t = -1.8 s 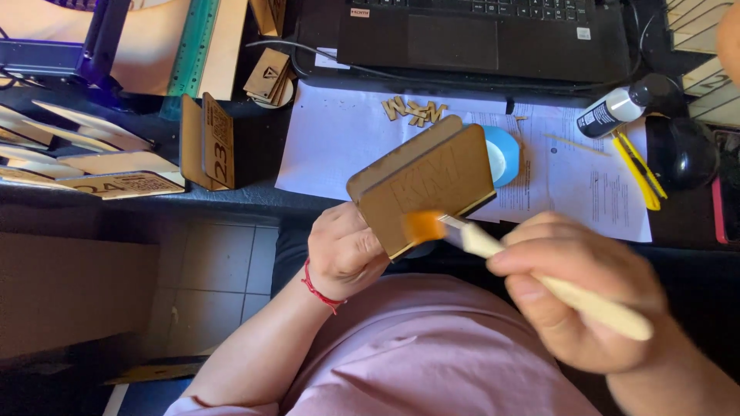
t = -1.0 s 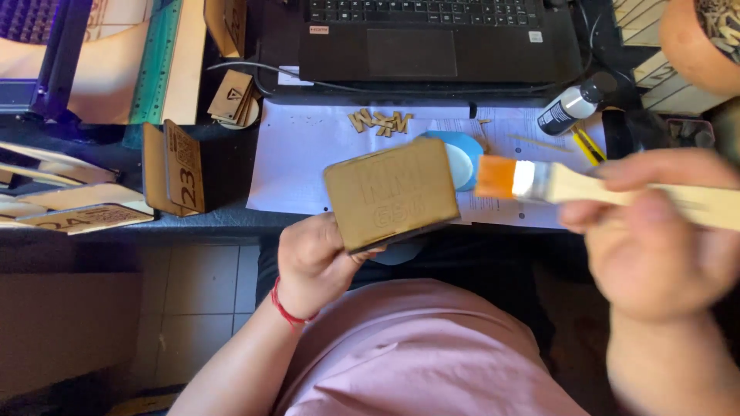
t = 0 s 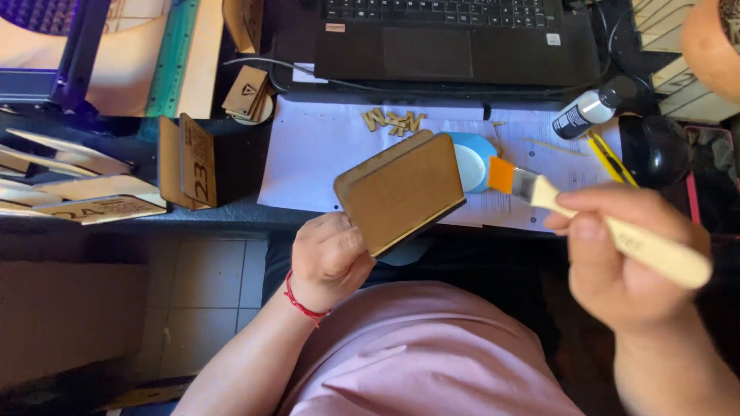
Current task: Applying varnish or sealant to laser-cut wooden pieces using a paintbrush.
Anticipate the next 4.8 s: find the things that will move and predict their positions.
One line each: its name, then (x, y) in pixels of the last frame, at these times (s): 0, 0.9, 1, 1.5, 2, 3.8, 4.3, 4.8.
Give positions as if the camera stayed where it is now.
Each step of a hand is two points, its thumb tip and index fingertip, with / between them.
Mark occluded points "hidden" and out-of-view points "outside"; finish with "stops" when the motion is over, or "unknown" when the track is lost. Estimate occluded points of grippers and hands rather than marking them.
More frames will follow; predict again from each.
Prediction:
wooden table stand engraved 19 and KM 656: (400, 193) (403, 190) (405, 190) (412, 189) (424, 191) (434, 202) (407, 256) (404, 225)
flat paintbrush with orange bristles and cream handle: (592, 220) (551, 215) (599, 172) (596, 166) (602, 150) (666, 161) (646, 257) (633, 324)
left hand: (365, 233)/(384, 228) (378, 231)/(388, 227) (379, 232)/(387, 228) (378, 233)/(396, 222) (393, 234)/(404, 230) (398, 243)/(407, 242) (380, 283)/(370, 260) (380, 255)/(376, 237)
right hand: (572, 217)/(556, 208) (542, 227)/(522, 216) (582, 175)/(569, 159) (582, 168)/(559, 175) (593, 152)/(576, 143) (703, 159)/(665, 148) unknown

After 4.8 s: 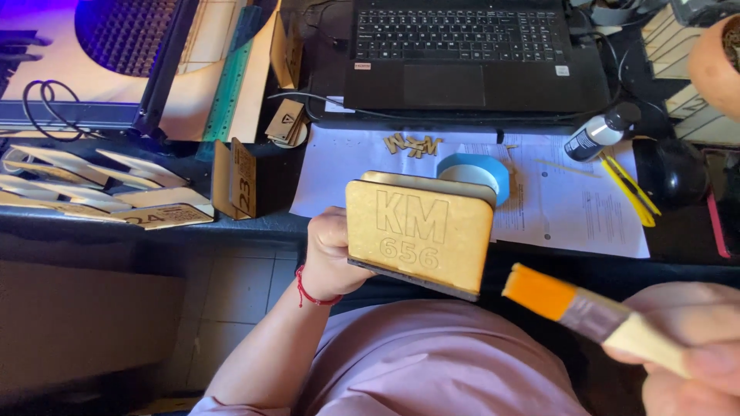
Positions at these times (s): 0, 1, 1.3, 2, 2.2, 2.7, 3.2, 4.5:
wooden table stand engraved 19 and KM 656: (419, 235) (455, 147) (458, 145) (462, 160) (456, 163) (458, 158) (471, 169) (483, 189)
flat paintbrush with orange bristles and cream handle: (647, 340) (658, 305) (659, 283) (570, 248) (557, 256) (605, 256) (644, 183) (644, 215)
left hand: (397, 261)/(394, 245) (451, 195)/(444, 196) (442, 195)/(446, 200) (424, 203)/(443, 208) (417, 208)/(441, 196) (446, 201)/(447, 201) (453, 210)/(460, 217) (470, 226)/(479, 220)
right hand: (667, 381)/(640, 342) (659, 297)/(678, 286) (650, 282)/(627, 257) (557, 239)/(541, 220) (552, 251)/(537, 239) (590, 256)/(564, 244) (630, 179)/(605, 170) (642, 218)/(630, 198)

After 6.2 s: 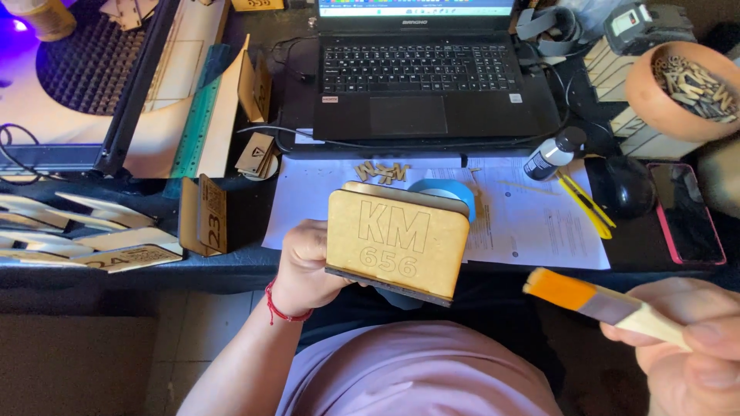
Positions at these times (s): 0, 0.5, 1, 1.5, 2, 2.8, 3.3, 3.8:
wooden table stand engraved 19 and KM 656: (397, 244) (386, 220) (346, 208) (335, 217) (357, 208) (376, 224) (345, 224) (354, 222)
flat paintbrush with orange bristles and cream handle: (657, 325) (672, 277) (583, 269) (584, 283) (575, 301) (595, 290) (562, 271) (555, 225)
left hand: (376, 270)/(371, 266) (361, 262)/(360, 260) (315, 234)/(325, 235) (300, 248)/(303, 249) (384, 288)/(352, 242) (346, 220)/(349, 203) (331, 265)/(315, 240) (357, 282)/(344, 263)
right hand: (694, 335)/(631, 324) (715, 324)/(676, 283) (578, 275)/(576, 254) (588, 293)/(584, 277) (587, 315)/(583, 299) (621, 312)/(611, 292) (580, 282)/(567, 265) (554, 223)/(541, 215)

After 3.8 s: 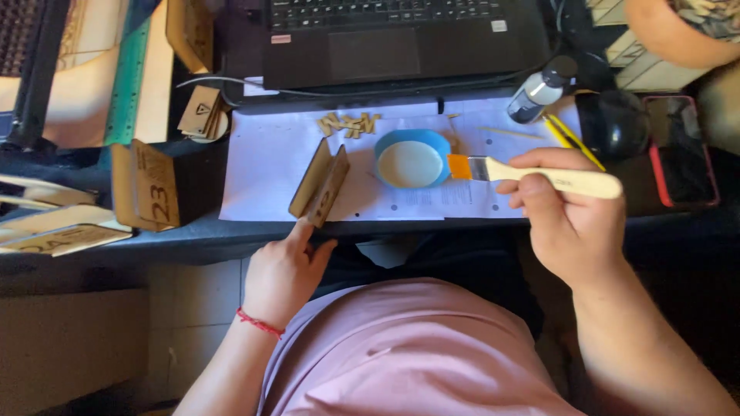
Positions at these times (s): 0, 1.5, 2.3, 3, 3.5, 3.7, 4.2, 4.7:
wooden table stand engraved 19 and KM 656: (320, 184) (320, 195) (363, 187) (357, 187) (353, 189) (357, 189) (353, 191) (322, 175)
flat paintbrush with orange bristles and cream handle: (532, 176) (473, 117) (452, 190) (451, 184) (459, 178) (480, 188) (492, 168) (490, 153)
left hand: (328, 247)/(313, 228) (329, 245)/(336, 245) (351, 242)/(366, 244) (333, 250)/(352, 247) (340, 243)/(359, 233) (332, 248)/(356, 236) (333, 250)/(347, 243) (328, 233)/(308, 243)
right hand: (530, 174)/(517, 165) (455, 110)/(451, 116) (438, 183)/(428, 182) (442, 179)/(438, 171) (448, 172)/(445, 166) (455, 186)/(454, 177) (485, 162)/(478, 161) (466, 154)/(455, 175)

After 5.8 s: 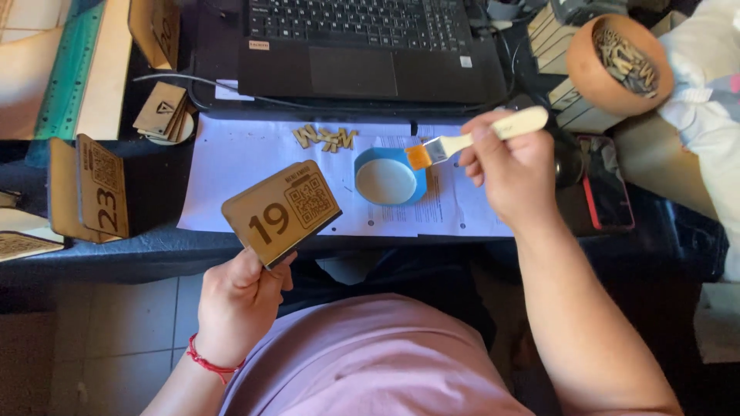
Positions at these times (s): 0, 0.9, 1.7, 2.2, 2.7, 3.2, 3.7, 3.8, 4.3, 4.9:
wooden table stand engraved 19 and KM 656: (282, 213) (280, 216) (349, 216) (342, 217) (349, 218) (349, 218) (345, 221) (345, 220) (345, 232) (342, 232)
flat paintbrush with orange bristles and cream handle: (476, 138) (428, 176) (410, 200) (431, 201) (425, 216) (421, 206) (453, 194) (479, 186) (512, 182) (475, 222)
left hand: (277, 262)/(291, 256) (278, 261)/(287, 258) (334, 263)/(341, 261) (314, 270)/(331, 270) (318, 271)/(324, 285) (326, 268)/(338, 267) (315, 271)/(336, 270) (324, 268)/(336, 270) stops
right hand: (474, 128)/(460, 135) (434, 180)/(421, 181) (410, 201)/(399, 199) (429, 197)/(413, 199) (422, 211)/(408, 211) (423, 205)/(408, 200) (457, 189)/(436, 188) (486, 179)/(465, 181) (519, 176)/(498, 180) (496, 205)/(465, 209)

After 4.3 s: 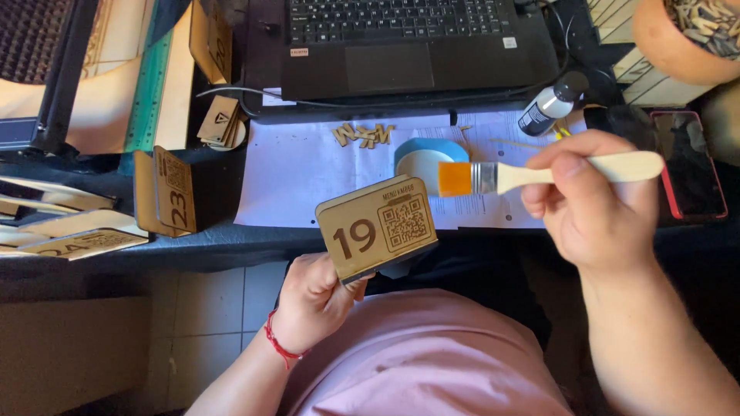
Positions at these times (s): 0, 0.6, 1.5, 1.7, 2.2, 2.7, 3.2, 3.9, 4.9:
wooden table stand engraved 19 and KM 656: (377, 229) (373, 230) (372, 225) (386, 223) (387, 222) (404, 210) (418, 214) (407, 197) (412, 208)
flat paintbrush with orange bristles and cream handle: (548, 173) (504, 217) (543, 223) (477, 256) (538, 211) (586, 282) (567, 208) (527, 221) (518, 246)
left hand: (365, 271)/(374, 272) (362, 268)/(371, 270) (366, 263)/(372, 260) (368, 266)/(381, 263) (370, 265)/(384, 260) (384, 258)/(370, 283) (398, 259)/(410, 259) (379, 255)/(391, 249) (382, 258)/(406, 245)
right hand: (555, 166)/(533, 171) (524, 199)/(495, 203) (541, 222)/(513, 221) (481, 263)/(461, 251) (540, 205)/(523, 205) (595, 350)/(571, 308) (547, 212)/(527, 195) (507, 220)/(491, 208) (497, 256)/(475, 245)

